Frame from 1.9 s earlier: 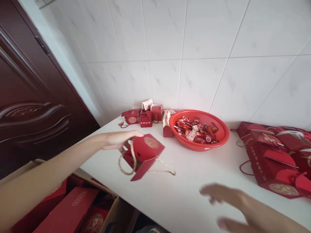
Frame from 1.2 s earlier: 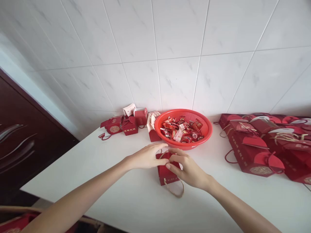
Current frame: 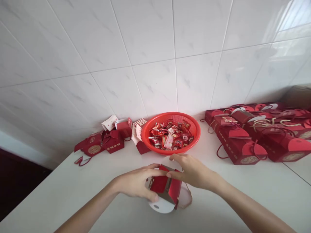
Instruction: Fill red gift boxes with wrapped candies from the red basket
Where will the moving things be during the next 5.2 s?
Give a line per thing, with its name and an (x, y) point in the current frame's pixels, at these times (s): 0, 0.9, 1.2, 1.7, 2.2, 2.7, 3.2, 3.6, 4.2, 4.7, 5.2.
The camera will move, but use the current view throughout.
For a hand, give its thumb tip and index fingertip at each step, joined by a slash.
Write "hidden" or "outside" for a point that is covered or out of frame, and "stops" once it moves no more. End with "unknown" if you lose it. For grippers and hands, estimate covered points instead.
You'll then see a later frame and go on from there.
red gift box with tan rope handles: (165, 188) (171, 186) (169, 182) (169, 178) stops
handful of wrapped candies: hidden hidden hidden hidden hidden hidden (180, 127) (175, 127) stops
left hand: (157, 201)/(172, 178) (155, 167)/(161, 157) (160, 163)/(159, 164) (156, 188)/(160, 155) (159, 147)/(159, 142) (169, 152)/(174, 138) (171, 139)/(175, 137) (171, 127)/(172, 125) (170, 124)/(172, 123) (173, 131)/(173, 126) (171, 131)/(172, 121)
right hand: (168, 173)/(168, 162) (186, 202)/(176, 161) (181, 197)/(175, 160) (181, 190)/(175, 160) (177, 123)/(177, 125) (178, 124)/(178, 125) (177, 124)/(177, 126) (171, 130)/(170, 126) (169, 131)/(170, 121) (172, 130)/(174, 127) (172, 130)/(173, 126)

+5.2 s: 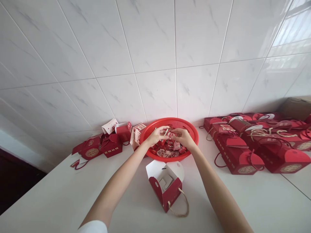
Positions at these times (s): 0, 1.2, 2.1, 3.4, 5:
handful of wrapped candies: (171, 135) (179, 132) (173, 134) (183, 130) (183, 129)
left hand: (169, 137)/(170, 128) (173, 156)/(172, 152) (169, 136)/(170, 128) (164, 131)/(168, 131) (166, 145)/(167, 144)
right hand: (170, 136)/(171, 132) (178, 132)/(177, 130) (173, 132)/(175, 133) (181, 124)/(181, 125) (181, 127)/(181, 126)

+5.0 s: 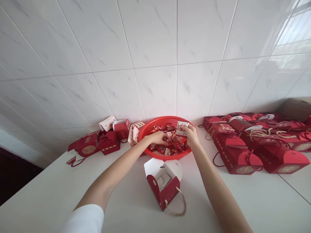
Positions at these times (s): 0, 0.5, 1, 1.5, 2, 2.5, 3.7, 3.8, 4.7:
handful of wrapped candies: (182, 128) (180, 129) (170, 129) (177, 125) (181, 126) (180, 127) (181, 126) (181, 127) (178, 128)
left hand: (165, 143)/(165, 143) (164, 135)/(170, 129) (168, 131)/(172, 121) (159, 138)/(160, 137) (161, 144)/(156, 143) (163, 147)/(169, 143) (167, 144)/(171, 137) (168, 141)/(171, 131) (168, 132)/(170, 125)
right hand: (180, 125)/(181, 125) (180, 128)/(182, 120) (168, 131)/(169, 123) (175, 124)/(179, 127) (179, 125)/(181, 125) (178, 125)/(180, 125) (178, 126)/(179, 125) (178, 126)/(179, 125) (174, 129)/(176, 126)

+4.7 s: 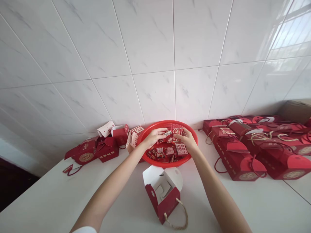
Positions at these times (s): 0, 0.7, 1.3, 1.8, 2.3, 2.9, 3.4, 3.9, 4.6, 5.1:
red gift box with tan rope handles: (162, 194) (162, 194) (162, 194) (162, 194) (162, 194) (162, 194) (162, 194) (162, 205) stops
handful of wrapped candies: (178, 133) (177, 133) (184, 131) (182, 131) (181, 131) (180, 132) (169, 141) (162, 158) (156, 180) (160, 205)
red and pink wrapped candies: hidden hidden hidden (164, 153) (164, 140) (160, 142) (157, 168) (152, 215) stops
left hand: (168, 137)/(169, 129) (170, 135)/(175, 134) (175, 150)/(176, 152) (161, 158)/(165, 159) (155, 147)/(161, 147) (156, 160)/(156, 158) (159, 171)/(163, 162) (146, 198)/(156, 179) (146, 208)/(154, 184) (145, 212)/(153, 178)
right hand: (173, 134)/(176, 131) (176, 130)/(175, 131) (181, 129)/(184, 129) (180, 131)/(182, 130) (180, 131)/(182, 130) (177, 132)/(181, 132) (169, 144)/(167, 137) (157, 174)/(154, 165) (153, 187)/(151, 187) (163, 185)/(161, 174)

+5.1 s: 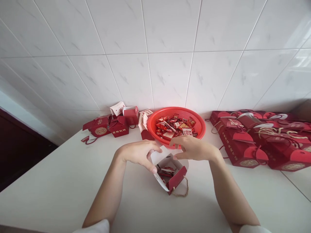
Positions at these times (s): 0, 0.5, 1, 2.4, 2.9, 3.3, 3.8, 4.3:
red gift box with tan rope handles: (170, 174) (171, 174) (169, 172) (182, 161) (183, 165) (196, 160) outside outside
left hand: (157, 175)/(162, 153) (161, 179)/(171, 165) (166, 171)/(168, 158) (181, 146)/(185, 137) (184, 148)/(184, 135) (188, 150)/(188, 140) (203, 175)/(191, 179) (202, 178)/(191, 179)
right hand: (173, 157)/(170, 150) (181, 166)/(175, 153) (181, 179)/(177, 169) (186, 153)/(184, 144) (180, 147)/(181, 144) (203, 135)/(204, 137) outside outside

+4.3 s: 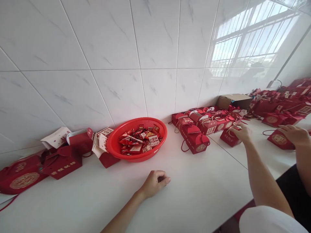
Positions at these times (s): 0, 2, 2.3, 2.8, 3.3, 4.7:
red gift box with red cord handles: (20, 175) (20, 175) (20, 175) (9, 167) outside (153, 180)

